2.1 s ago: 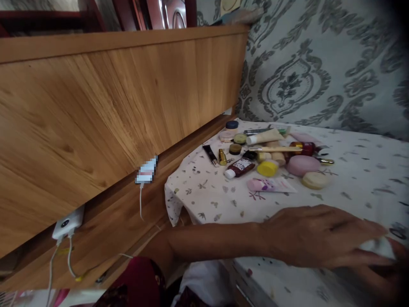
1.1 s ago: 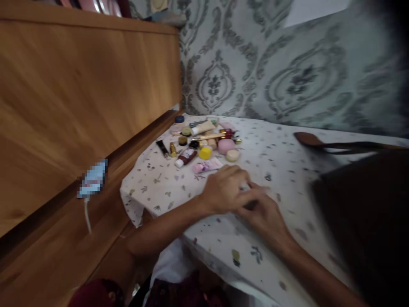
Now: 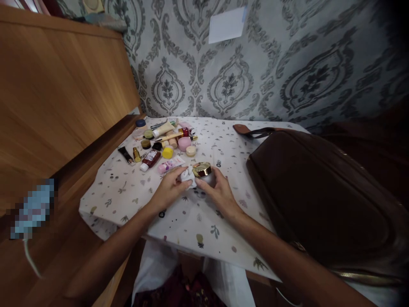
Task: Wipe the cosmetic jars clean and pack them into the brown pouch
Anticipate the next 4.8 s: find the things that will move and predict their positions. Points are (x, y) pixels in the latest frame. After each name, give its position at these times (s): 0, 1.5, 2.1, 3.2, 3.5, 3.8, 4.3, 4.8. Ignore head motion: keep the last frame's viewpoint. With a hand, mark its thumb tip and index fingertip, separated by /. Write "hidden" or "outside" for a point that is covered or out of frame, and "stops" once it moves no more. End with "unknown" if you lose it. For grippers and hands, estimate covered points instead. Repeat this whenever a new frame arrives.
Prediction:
frosted jar with gold lid: (204, 174) (198, 183) (201, 181) (203, 174) (202, 178) stops
white wipe: (188, 177) (184, 175) (188, 176) (195, 185) (191, 180) (185, 177) (193, 185) (189, 180)
left hand: (191, 181)/(191, 169) (183, 175)/(190, 171) (189, 178)/(194, 171) (193, 190)/(202, 187) (190, 185)/(196, 183) (186, 181)/(191, 173) (192, 186)/(200, 183) (190, 181)/(197, 178)
right hand: (196, 177)/(200, 166) (187, 194)/(193, 171) (202, 174)/(194, 171) (210, 166)/(199, 168) (206, 168)/(199, 170) stops

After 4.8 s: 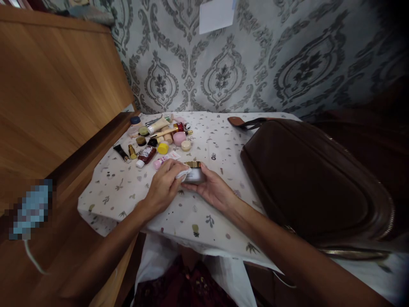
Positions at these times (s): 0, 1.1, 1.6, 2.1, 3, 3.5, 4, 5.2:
white wipe: (183, 173) (184, 174) (190, 180) (191, 179) (186, 175) (190, 175) stops
left hand: (184, 174)/(190, 170) (184, 175)/(192, 169) (188, 182)/(197, 176) (187, 182)/(196, 176) (186, 176)/(192, 170) (188, 177)/(195, 170) stops

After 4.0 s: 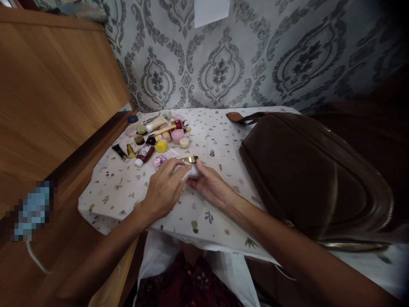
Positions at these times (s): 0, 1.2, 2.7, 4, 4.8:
frosted jar with gold lid: (192, 166) (194, 167) (198, 166) (187, 167) (387, 148)
white wipe: (186, 172) (189, 173) (191, 169) (169, 175) hidden
left hand: (185, 175)/(192, 168) (187, 176)/(193, 169) (190, 169)/(196, 160) (174, 158)/(172, 164) (348, 181)/(394, 173)
right hand: (197, 159)/(187, 163) (195, 160)/(189, 163) (195, 164)/(197, 162) (182, 181)/(185, 160) (378, 162)/(384, 140)

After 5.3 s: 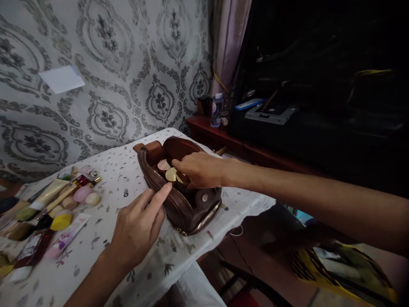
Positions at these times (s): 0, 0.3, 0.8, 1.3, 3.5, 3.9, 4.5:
small pink jar with yellow lid: (61, 222) (61, 222) (61, 222) (61, 222) (61, 222) (66, 219) (73, 215)
left hand: (161, 203)/(171, 184) (161, 202)/(171, 183) (162, 202)/(171, 184) (162, 203)/(172, 184) (67, 221)/(73, 217) (64, 218)/(58, 216) (63, 228)/(61, 215)
right hand: (186, 186)/(174, 169) (192, 188)/(182, 176) (192, 193)/(187, 183) (186, 197)/(184, 181) unknown

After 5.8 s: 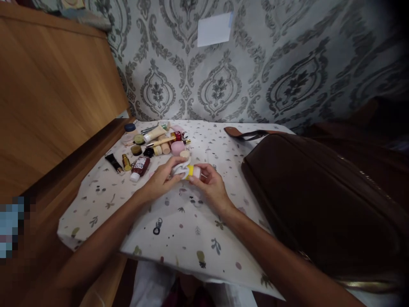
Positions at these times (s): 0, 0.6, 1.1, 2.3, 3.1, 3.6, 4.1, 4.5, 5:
white wipe: (180, 169) (179, 173) (171, 179) (181, 172) (185, 171) (183, 172) (178, 174) (177, 172) (175, 178)
small pink jar with yellow lid: (194, 171) (187, 180) (181, 183) (187, 178) (196, 168) (193, 168) (193, 170) (190, 175) (185, 173)
left hand: (183, 173)/(187, 160) (187, 172)/(186, 174) (183, 168)/(181, 174) (186, 173)/(187, 173) (184, 176)/(192, 164) (184, 176)/(193, 160) (183, 173)/(186, 171) (184, 169)/(188, 166) (180, 160)/(180, 174)
right hand: (188, 177)/(194, 167) (183, 187)/(187, 173) (180, 191)/(181, 177) (184, 182)/(188, 172) (198, 168)/(195, 173) (193, 172)/(193, 167) (188, 178)/(198, 167) (186, 183)/(192, 170) (186, 180)/(191, 170)

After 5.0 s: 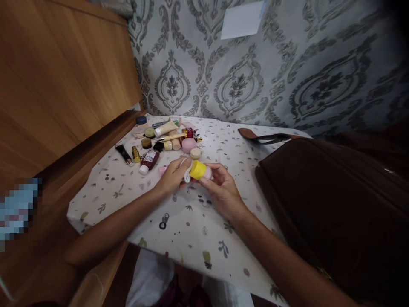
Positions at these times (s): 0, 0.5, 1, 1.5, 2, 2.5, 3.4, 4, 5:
white wipe: (187, 175) (188, 174) (189, 164) (190, 164) (192, 168) (190, 168) (202, 177) (193, 169) (359, 229)
small pink jar with yellow lid: (200, 171) (200, 176) (201, 175) (198, 177) (205, 173) (208, 172) (212, 169) (209, 171) hidden
left hand: (195, 156)/(192, 171) (193, 163)/(193, 164) (193, 163)/(192, 166) (194, 165)/(194, 168) (196, 168)/(202, 163) (197, 170)/(202, 166) (196, 178)/(207, 181) (192, 169)/(201, 163) (362, 226)/outside
right hand: (200, 178)/(205, 168) (193, 185)/(199, 170) (197, 178)/(198, 173) (200, 178)/(198, 162) (203, 173)/(204, 165) (211, 167)/(207, 167) (217, 161)/(209, 166) (209, 170)/(211, 166) unknown

